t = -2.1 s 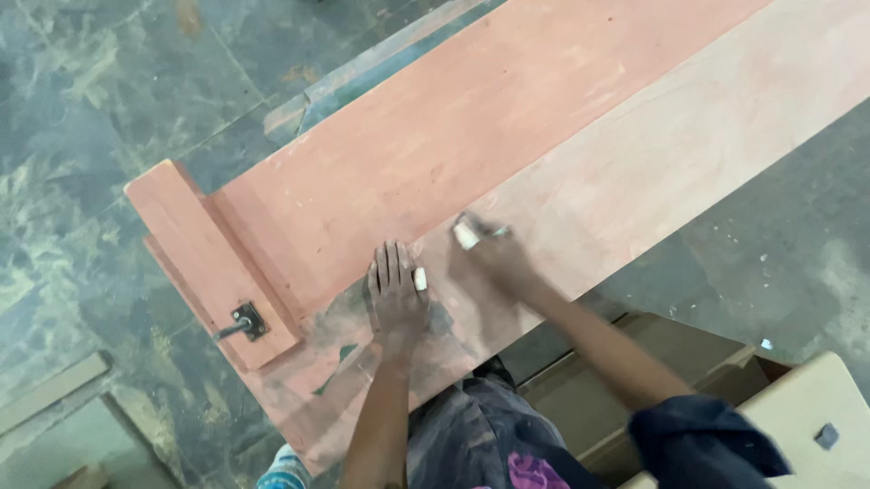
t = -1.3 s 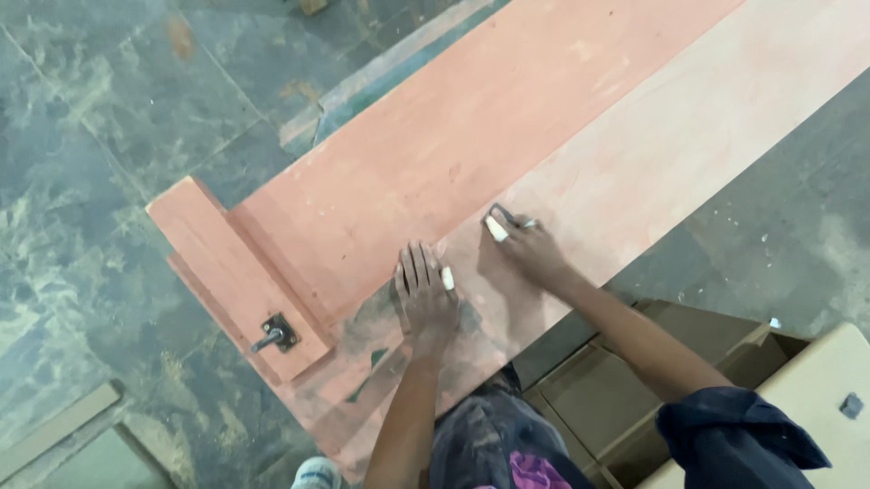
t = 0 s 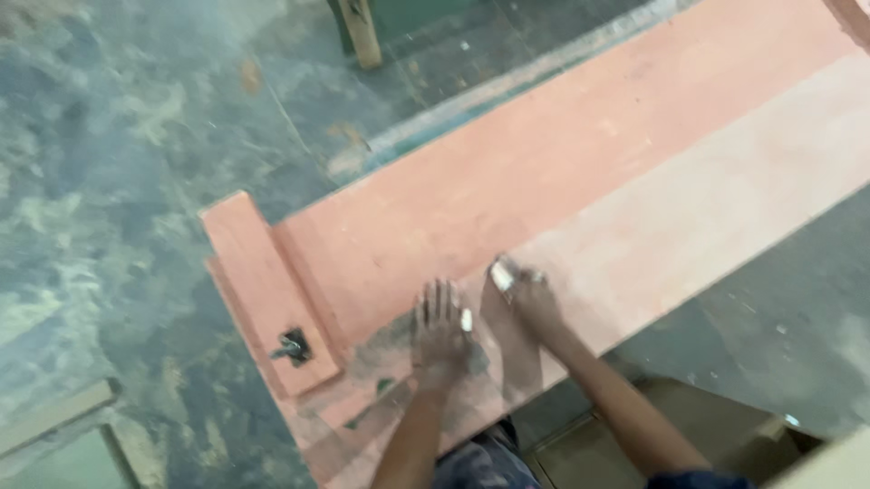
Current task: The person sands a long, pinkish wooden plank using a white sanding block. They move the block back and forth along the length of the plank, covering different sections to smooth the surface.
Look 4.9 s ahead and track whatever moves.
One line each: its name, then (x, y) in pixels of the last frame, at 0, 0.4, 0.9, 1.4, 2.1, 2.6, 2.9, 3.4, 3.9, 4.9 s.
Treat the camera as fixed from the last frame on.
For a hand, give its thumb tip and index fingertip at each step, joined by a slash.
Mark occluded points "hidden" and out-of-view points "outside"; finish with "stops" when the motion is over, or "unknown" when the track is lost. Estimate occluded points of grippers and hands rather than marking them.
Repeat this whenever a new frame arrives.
small grey sandpaper piece: (502, 265) (546, 230) (463, 270) (477, 258) (442, 280) (435, 275) (429, 264) hidden hidden hidden
left hand: (464, 307)/(450, 277) (458, 302)/(442, 273) (447, 303)/(436, 271) (416, 306)/(402, 281) (406, 302)/(388, 277) (408, 303)/(384, 279) (406, 302)/(380, 279) (419, 309)/(402, 283) (417, 305)/(399, 279) (415, 300)/(399, 277)
right hand: (512, 274)/(512, 261) (529, 266)/(528, 256) (487, 289)/(489, 265) (458, 307)/(462, 290) (440, 335)/(447, 298) (434, 329)/(446, 288) (432, 322)/(439, 284) (433, 313)/(443, 276) (438, 323)/(452, 283) (467, 338)/(479, 301)

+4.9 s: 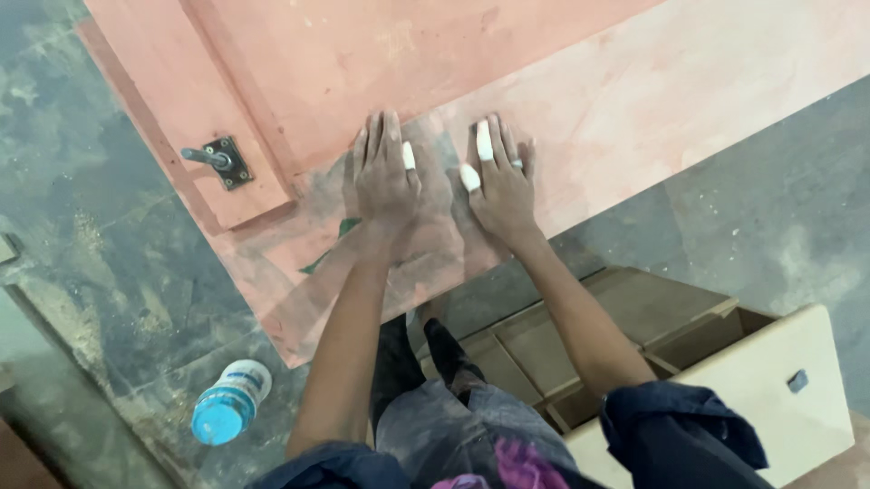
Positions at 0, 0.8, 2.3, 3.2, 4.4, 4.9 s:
small grey sandpaper piece: hidden hidden (670, 77) (496, 80) hidden hidden
left hand: (409, 137)/(391, 104) (407, 139)/(389, 107) (409, 143)/(391, 106) (411, 140)/(392, 105) (401, 315)/(389, 288) (384, 311)/(376, 278)
right hand: (468, 195)/(490, 149) (456, 232)/(470, 182) (596, 108)/(620, 95) (496, 120)/(507, 72) (451, 262)/(475, 222) (412, 278)/(440, 238)

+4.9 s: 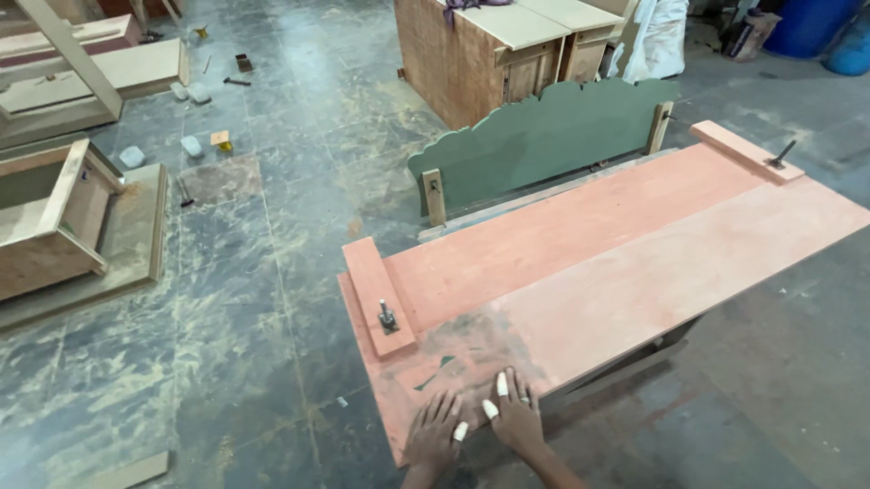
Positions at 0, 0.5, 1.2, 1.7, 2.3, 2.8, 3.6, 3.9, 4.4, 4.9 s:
left hand: (464, 424)/(458, 396) (456, 423)/(455, 393) (455, 421)/(451, 393) (455, 421)/(450, 392) (455, 422)/(451, 393) (456, 422)/(451, 393) (454, 422)/(451, 394) (456, 423)/(452, 394) (467, 403)/(457, 378) (469, 388)/(458, 366)
right hand: (484, 400)/(501, 368) (460, 401)/(482, 372) (462, 406)/(482, 376) (463, 408)/(483, 377) (464, 409)/(483, 378) (464, 410)/(484, 379) (465, 410)/(484, 380) (466, 410)/(484, 380) (510, 402)/(530, 373) (478, 329)/(488, 301)

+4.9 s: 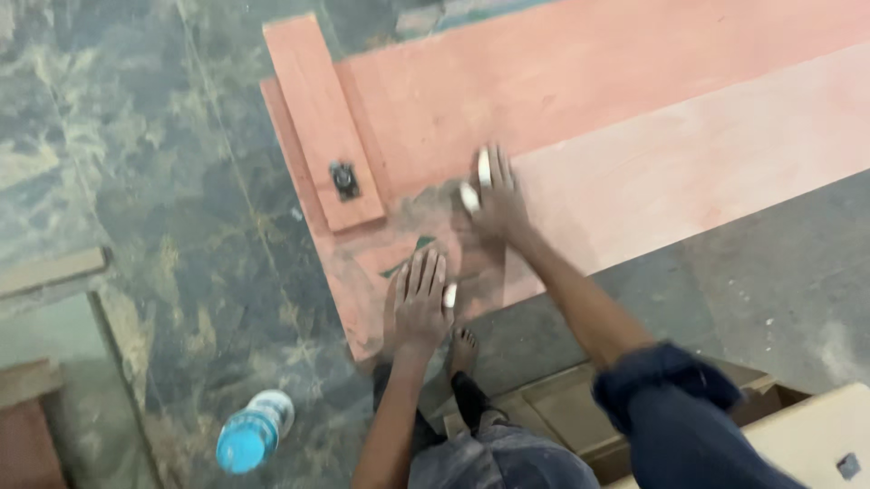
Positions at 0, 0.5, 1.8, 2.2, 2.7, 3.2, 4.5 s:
small grey sandpaper piece: hidden (470, 149) hidden hidden hidden hidden (424, 264)
left hand: (451, 285)/(440, 256) (448, 282)/(436, 252) (440, 288)/(426, 255) (439, 288)/(425, 257) (428, 284)/(408, 257) (421, 281)/(404, 254) (400, 286)/(382, 263)
right hand: (472, 203)/(494, 163) (466, 210)/(483, 165) (454, 263)/(458, 215) (461, 298)/(467, 253) (451, 288)/(458, 244) (441, 277)/(442, 235) (421, 291)/(418, 239)

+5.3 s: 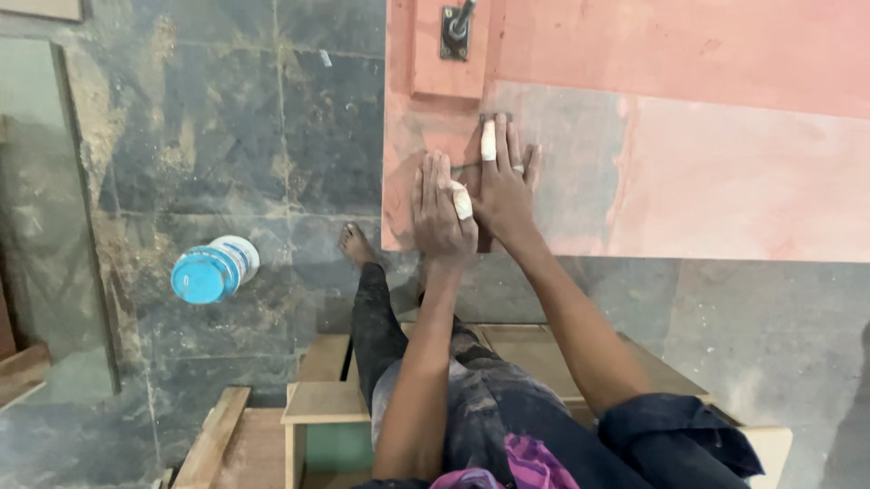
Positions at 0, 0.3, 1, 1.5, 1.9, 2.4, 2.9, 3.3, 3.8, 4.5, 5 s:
small grey sandpaper piece: (492, 126) (492, 121) (493, 108) (494, 99) (500, 93) (507, 86) hidden hidden hidden hidden hidden
left hand: (458, 187)/(445, 153) (459, 186)/(443, 153) (463, 190)/(447, 154) (469, 189)/(453, 155) (464, 184)/(450, 149) (462, 184)/(458, 149) (450, 196)/(450, 162) (448, 191)/(445, 157) (422, 193)/(420, 162) (328, 239)/(327, 205) (294, 204)/(303, 171)
right hand: (460, 153)/(497, 94) (450, 153)/(491, 92) (451, 140)/(494, 82) (457, 151)/(490, 101) (460, 151)/(496, 102) (473, 163)/(505, 117) (455, 208)/(483, 166) (473, 161)/(512, 121) (439, 195)/(468, 150) (358, 227)/(383, 177) (352, 192)/(389, 144)

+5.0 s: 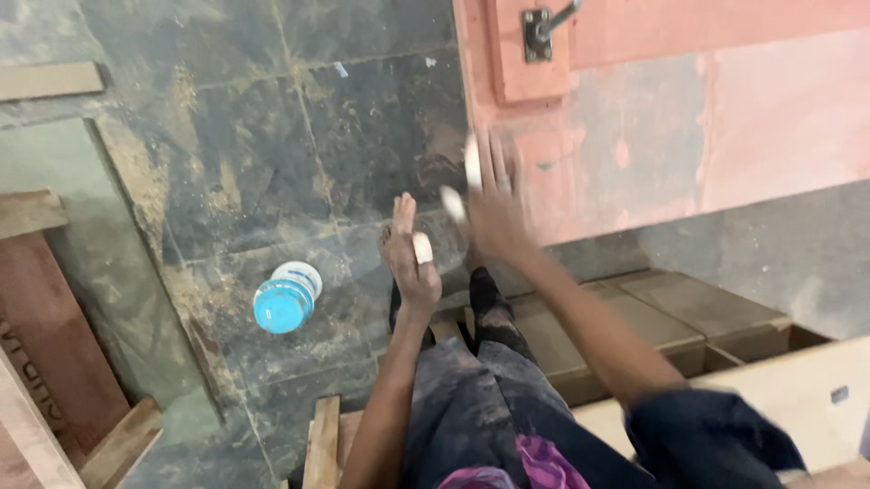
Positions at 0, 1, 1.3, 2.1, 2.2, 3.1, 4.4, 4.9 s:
small grey sandpaper piece: hidden hidden hidden hidden hidden hidden (551, 178) (579, 160)
left hand: (416, 229)/(409, 194) (409, 246)/(404, 213) (410, 249)/(408, 218) (456, 248)/(451, 216) (456, 245)/(451, 214) (504, 258)/(500, 223) (530, 233)/(543, 190) (554, 228)/(571, 177)
right hand: (451, 202)/(482, 149) (445, 170)/(477, 122) (455, 222)/(478, 175) (479, 239)/(501, 188) (486, 208)/(513, 158) (505, 178)/(540, 132) (560, 194)/(554, 171) (561, 306)/(559, 294)

